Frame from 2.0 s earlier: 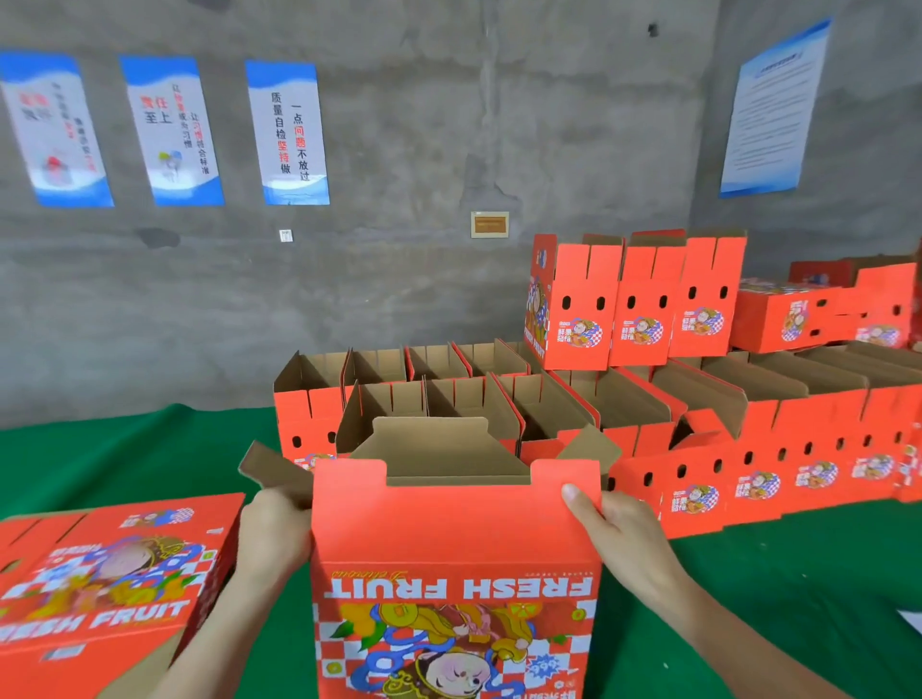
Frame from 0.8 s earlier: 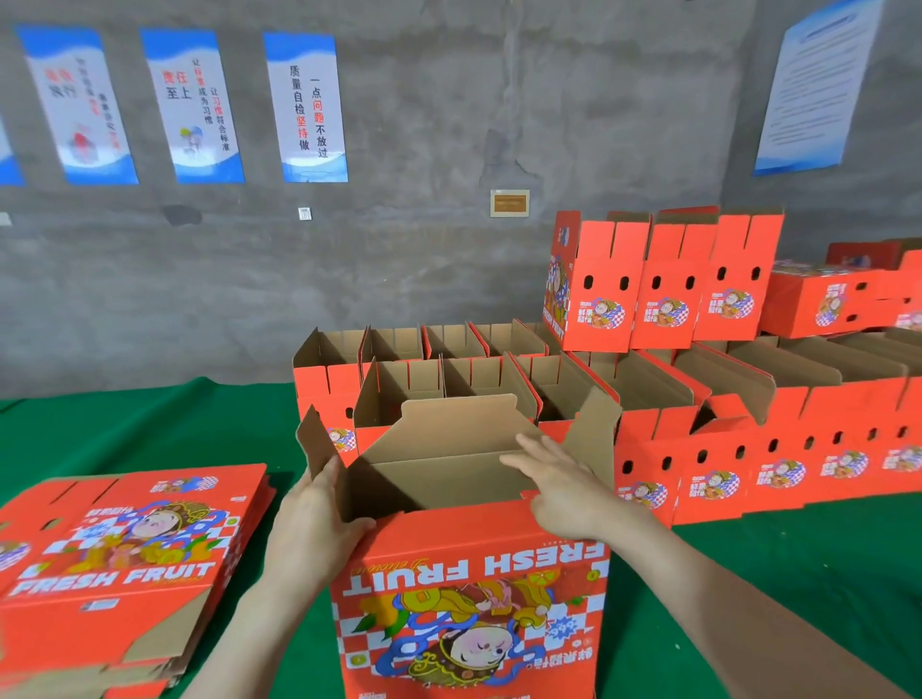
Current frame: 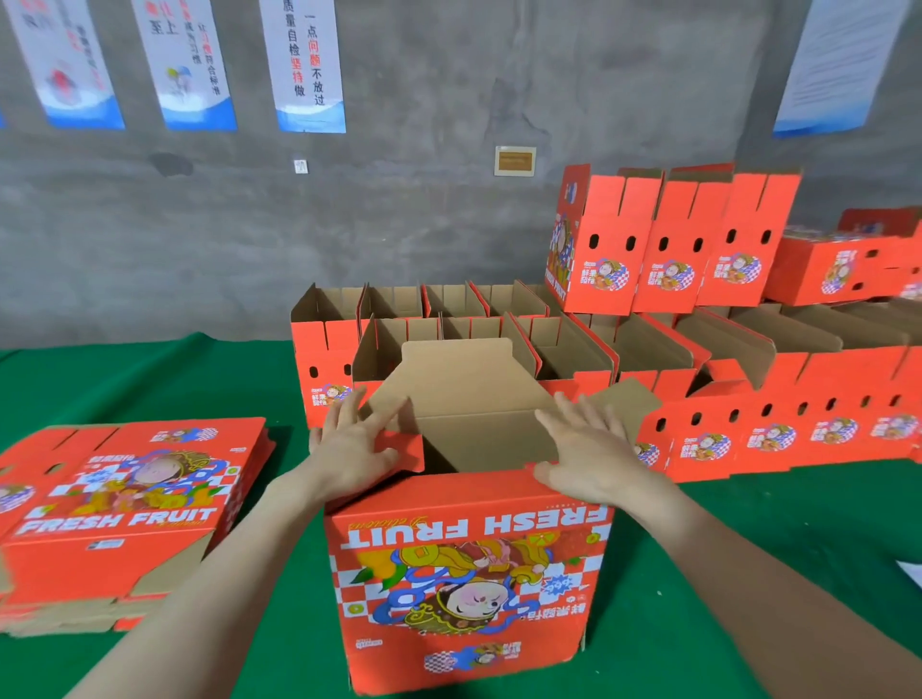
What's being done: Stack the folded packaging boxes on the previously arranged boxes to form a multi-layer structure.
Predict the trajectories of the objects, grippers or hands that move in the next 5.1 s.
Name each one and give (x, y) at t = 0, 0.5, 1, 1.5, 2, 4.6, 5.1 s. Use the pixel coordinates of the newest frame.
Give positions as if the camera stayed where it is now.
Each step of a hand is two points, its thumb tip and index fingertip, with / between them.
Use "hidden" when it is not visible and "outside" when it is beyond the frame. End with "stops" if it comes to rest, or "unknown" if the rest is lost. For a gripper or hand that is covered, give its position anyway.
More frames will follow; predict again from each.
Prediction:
red fresh fruit cardboard box: (470, 536) (465, 534) (469, 553) (471, 555) (473, 554) (410, 368) (447, 256)
left hand: (397, 452)/(403, 394) (401, 448)/(394, 388) (389, 448)/(390, 453) (423, 462)/(397, 412) (424, 474)/(395, 420) (170, 473)/(224, 448) (353, 359)/(404, 364)
right hand: (535, 461)/(537, 397) (579, 448)/(559, 394) (576, 450)/(584, 478) (526, 444)/(532, 400) (523, 457)/(534, 409) (539, 424)/(542, 269) (466, 374)/(429, 279)

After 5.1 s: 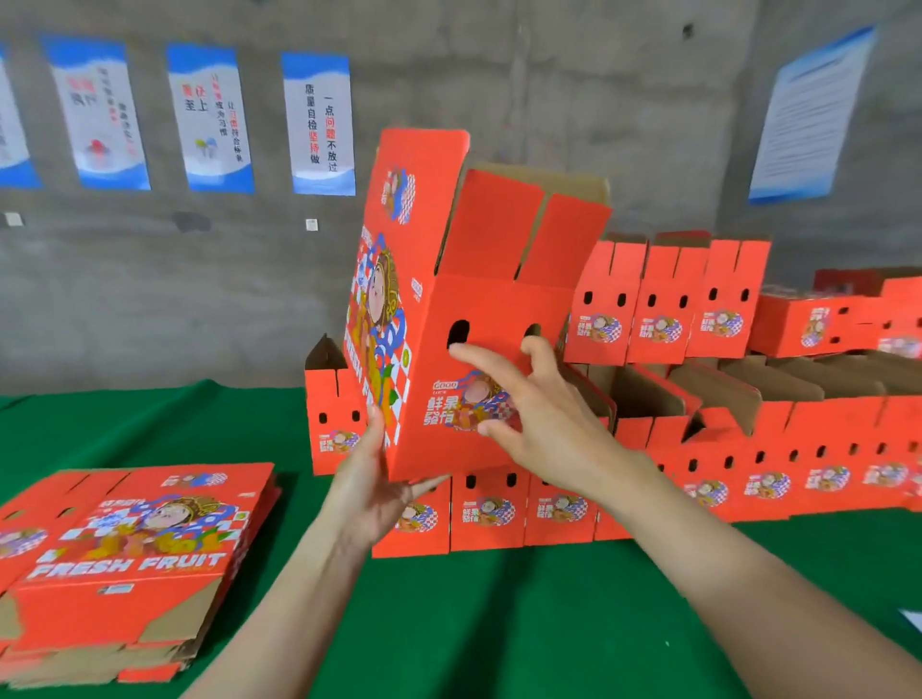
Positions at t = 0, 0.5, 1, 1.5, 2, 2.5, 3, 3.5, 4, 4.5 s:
red fresh fruit cardboard box: (454, 310) (450, 321) (503, 295) (539, 310) (562, 296) (548, 311) (550, 303) stops
red fresh fruit cardboard box: (122, 551) (122, 551) (122, 551) (122, 551) (122, 551) (122, 551) (122, 551) (99, 521) (71, 535) (35, 463)
left hand: (379, 402)/(422, 408) (367, 378)/(395, 393) (472, 376)/(468, 364) (546, 393)/(544, 392) (539, 397)/(529, 392) (533, 383)/(528, 391) (440, 373)/(444, 364) (126, 564)/(100, 558) (182, 597)/(183, 564) (128, 525)/(155, 485)
right hand: (482, 416)/(454, 334) (418, 391)/(427, 327) (507, 340)/(501, 300) (517, 332)/(534, 307) (539, 315)/(561, 293) (536, 338)/(530, 303) (522, 337)/(529, 322) (273, 489)/(267, 483) (265, 556)/(267, 564) (282, 468)/(289, 473)

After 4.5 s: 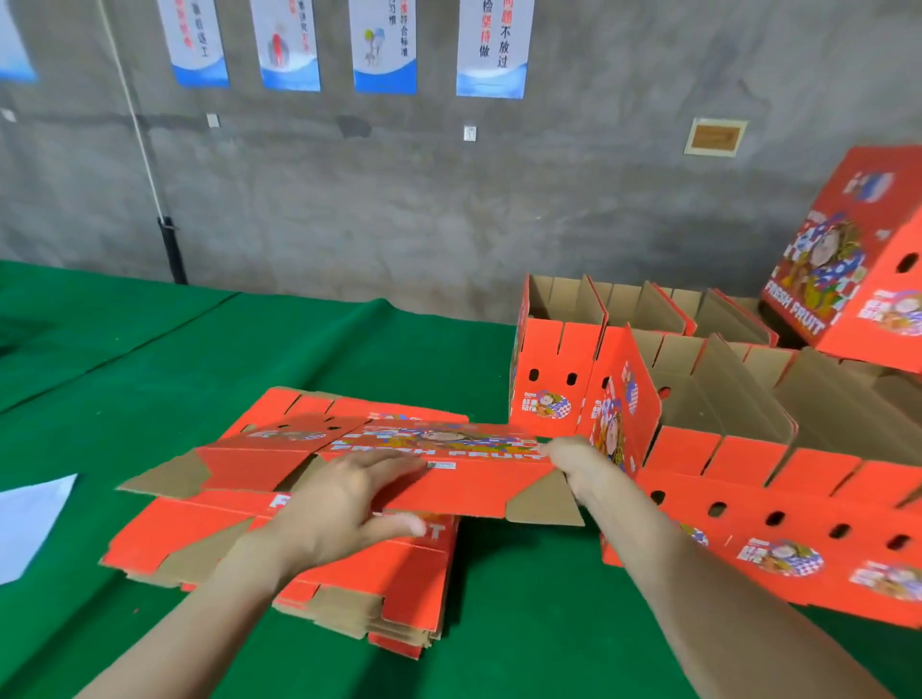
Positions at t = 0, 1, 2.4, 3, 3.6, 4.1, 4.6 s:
red fresh fruit cardboard box: (367, 458) (497, 476) (637, 563) (674, 559) (695, 617) (676, 623) (676, 626)
left hand: (433, 531)/(427, 460) (747, 425)/(729, 422) (861, 521)/(730, 509) unknown
right hand: (536, 449)/(536, 454) (739, 466)/(762, 440) outside outside outside outside outside

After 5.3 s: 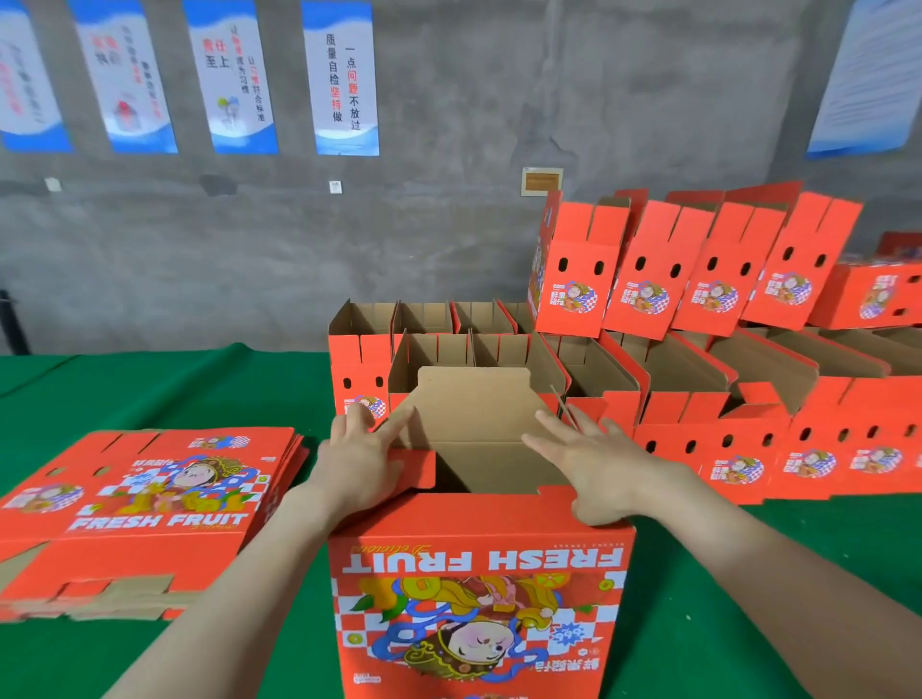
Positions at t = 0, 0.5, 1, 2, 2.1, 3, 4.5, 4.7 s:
red fresh fruit cardboard box: (478, 555) (475, 552) (475, 568) (478, 578) (477, 579) (479, 588) (382, 411) (376, 336)
left hand: (401, 452)/(410, 399) (405, 465)/(403, 397) (390, 453)/(412, 464) (436, 495)/(422, 434) (437, 497)/(421, 435) (351, 481)/(370, 502) unknown
right hand: (586, 492)/(521, 428) (565, 493)/(551, 466) (568, 476)/(578, 495) (520, 486)/(523, 431) (519, 488)/(524, 433) (589, 518)/(589, 554) (478, 523)/(484, 362) (432, 456)/(440, 327)

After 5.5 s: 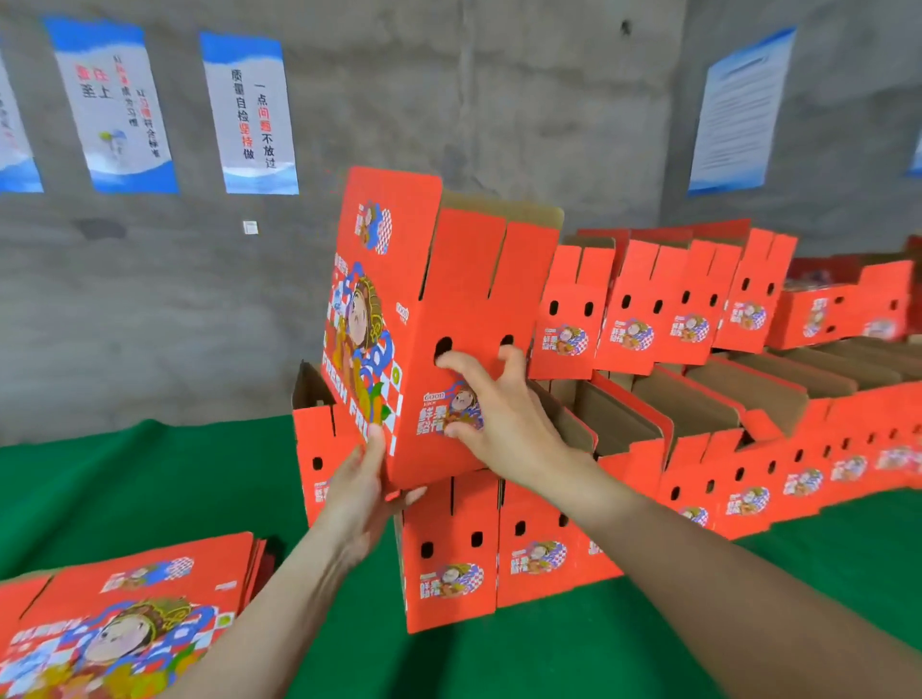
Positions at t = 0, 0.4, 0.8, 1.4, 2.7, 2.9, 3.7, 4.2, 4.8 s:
red fresh fruit cardboard box: (432, 329) (502, 307) (496, 311) (491, 317) (482, 312) stops
red fresh fruit cardboard box: (115, 620) (115, 620) (115, 620) (115, 620) outside outside (134, 573) (265, 644) (498, 614)
left hand: (382, 421)/(410, 428) (438, 434)/(421, 409) (447, 450)/(424, 417) (440, 434)/(425, 413) outside outside (42, 526)/(64, 520) (240, 524)/(254, 517) (413, 456)/(418, 475)
right hand: (452, 421)/(438, 355) (514, 364)/(503, 322) (490, 349)/(487, 313) (489, 357)/(484, 319) (235, 690)/outside (258, 640)/(258, 655) (356, 485)/(350, 510) (446, 443)/(436, 433) (681, 484)/(674, 464)

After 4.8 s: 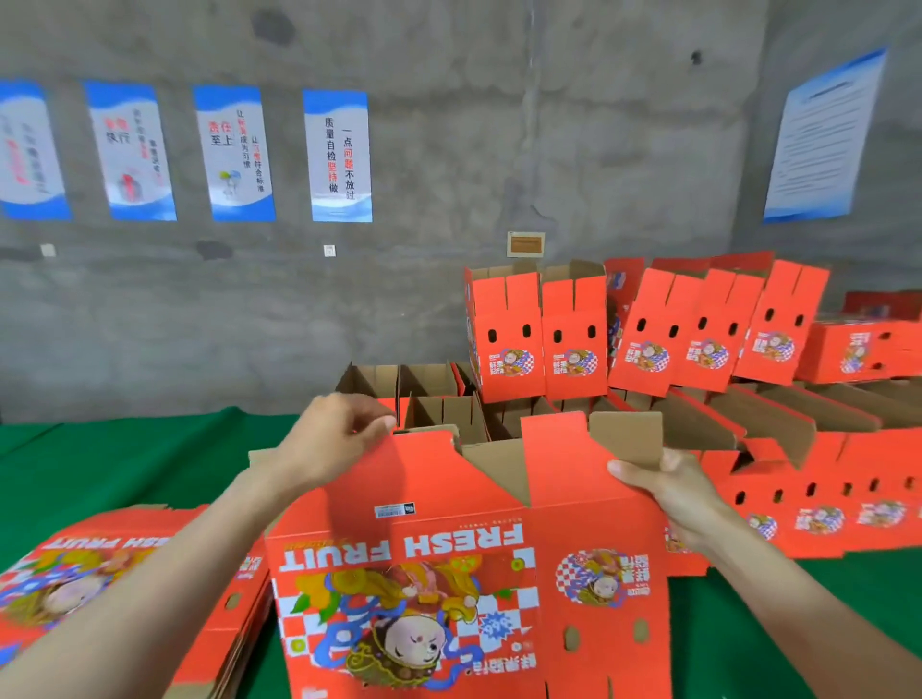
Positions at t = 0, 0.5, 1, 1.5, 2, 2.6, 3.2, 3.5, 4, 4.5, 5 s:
red fresh fruit cardboard box: (468, 576) (525, 573) (548, 566) (563, 551) (530, 582) (378, 567) (337, 507) (431, 511) (533, 608) (555, 611) (553, 620)
left hand: (386, 419)/(388, 434) (558, 496)/(563, 483) (482, 461)/(459, 371) (434, 474)/(437, 460) (576, 505)/(554, 413) (370, 354)/(367, 364) (311, 270)/(279, 307) (328, 340)/(284, 366) (408, 521)/(374, 524) (403, 514)/(402, 552) (409, 521)/(390, 562)
right hand: (606, 470)/(603, 453) (646, 458)/(645, 441) (673, 459)/(669, 447) (658, 448)/(660, 444) (551, 432)/(551, 426) (451, 414)/(433, 397) (462, 405)/(469, 404) (551, 392)/(554, 416) (642, 514)/(614, 502) (663, 555)/(634, 551) (652, 518)/(688, 559)

